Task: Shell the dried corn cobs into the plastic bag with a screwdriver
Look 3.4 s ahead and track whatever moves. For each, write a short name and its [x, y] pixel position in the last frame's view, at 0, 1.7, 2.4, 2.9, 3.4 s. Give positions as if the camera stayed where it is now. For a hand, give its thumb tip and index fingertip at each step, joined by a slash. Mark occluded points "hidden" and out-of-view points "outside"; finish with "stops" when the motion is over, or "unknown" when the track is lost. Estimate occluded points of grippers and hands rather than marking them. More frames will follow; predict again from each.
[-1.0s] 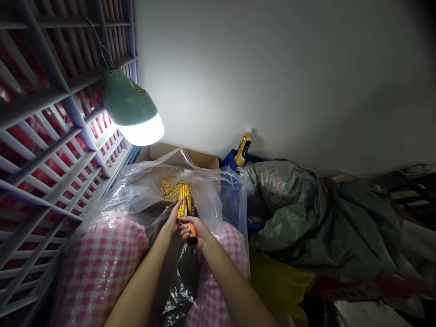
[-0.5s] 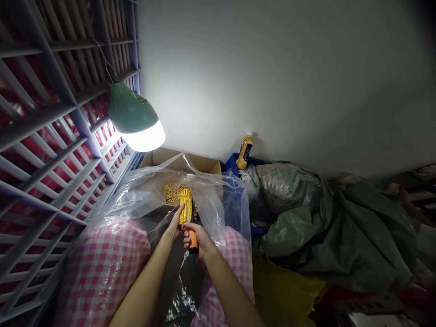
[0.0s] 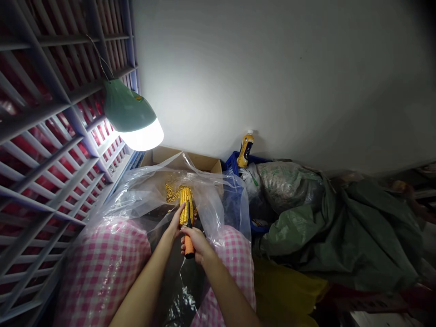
yellow dried corn cob: [186, 206] [192, 201] [175, 189] [183, 162] [185, 170]
orange-handled screwdriver: [189, 233] [207, 215] [220, 208] [206, 192] [210, 196]
left hand: [186, 203]/[194, 208] [189, 200]/[199, 204] [172, 192]/[181, 193] [187, 170]/[193, 167] [194, 182]/[195, 172]
right hand: [183, 229]/[182, 230] [203, 217]/[202, 224] [215, 211]/[216, 213] [201, 181]/[194, 184] [205, 193]/[200, 190]

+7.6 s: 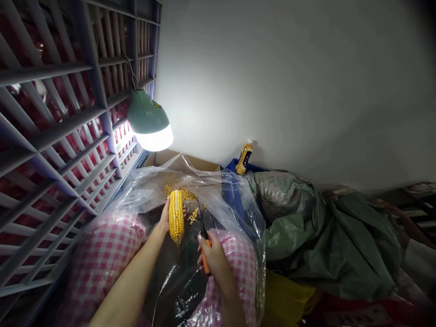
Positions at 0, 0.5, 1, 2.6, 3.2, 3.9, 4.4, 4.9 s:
yellow dried corn cob: [176, 216] [186, 215] [168, 204] [170, 210] [172, 209] [168, 192] [164, 194] [163, 205]
orange-handled screwdriver: [204, 236] [201, 218] [181, 204] [180, 218] [183, 220] hidden hidden [178, 183]
clear plastic bag: [183, 227] [183, 227] [183, 227] [187, 231] [196, 231] [195, 222] [199, 235] [196, 236]
left hand: [172, 198]/[185, 204] [182, 191]/[196, 199] [160, 178]/[180, 183] [163, 186]/[180, 191] [168, 185]/[182, 189] [161, 167]/[175, 172] [156, 168]/[172, 172] [157, 173]/[178, 181]
right hand: [199, 234]/[200, 230] [206, 207]/[203, 209] [191, 207]/[188, 202] [197, 276]/[200, 271] [229, 275]/[221, 276] [261, 206]/[244, 194] [284, 303]/[263, 305] unknown

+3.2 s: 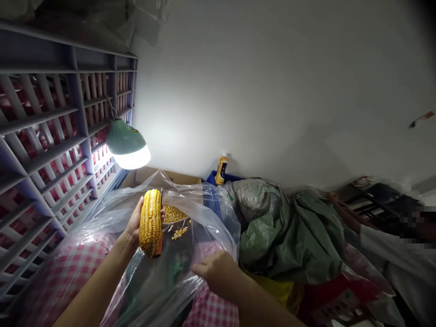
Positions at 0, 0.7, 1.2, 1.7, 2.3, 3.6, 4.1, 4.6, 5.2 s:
yellow dried corn cob: [151, 223] [146, 206] [142, 208] [140, 218] [145, 224] [156, 227] stops
orange-handled screwdriver: [161, 232] hidden hidden [155, 196] [161, 196] [169, 263] [171, 253] [175, 238] [165, 239]
clear plastic bag: [174, 241] [170, 229] [176, 244] [174, 246] [171, 248] [162, 242] stops
left hand: [146, 200]/[160, 203] [139, 184]/[153, 187] [134, 185]/[149, 187] [135, 188]/[154, 194] [141, 194]/[162, 203] [150, 210]/[162, 214] stops
right hand: [203, 275]/[196, 278] [224, 207]/[211, 199] [248, 288]/[232, 294] unknown

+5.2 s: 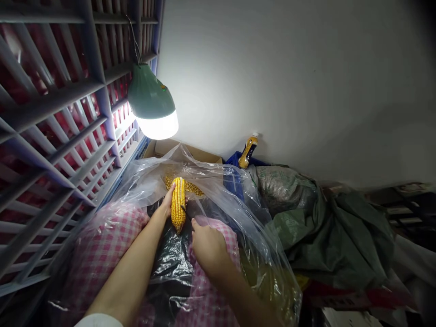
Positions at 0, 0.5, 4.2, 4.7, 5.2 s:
orange-handled screwdriver: [191, 221] [190, 224] [187, 235] [199, 224] [187, 226]
right hand: [199, 232]/[194, 223] [193, 239]/[193, 224] [189, 247]/[191, 233] [198, 229]/[195, 223] [187, 246]/[190, 230]

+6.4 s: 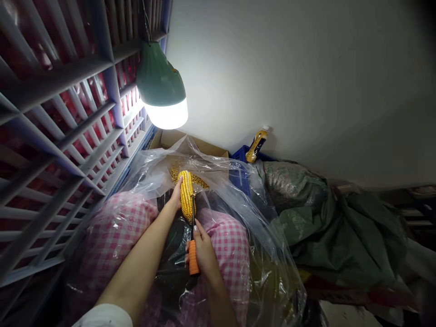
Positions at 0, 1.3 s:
orange-handled screwdriver: [193, 240] [204, 221]

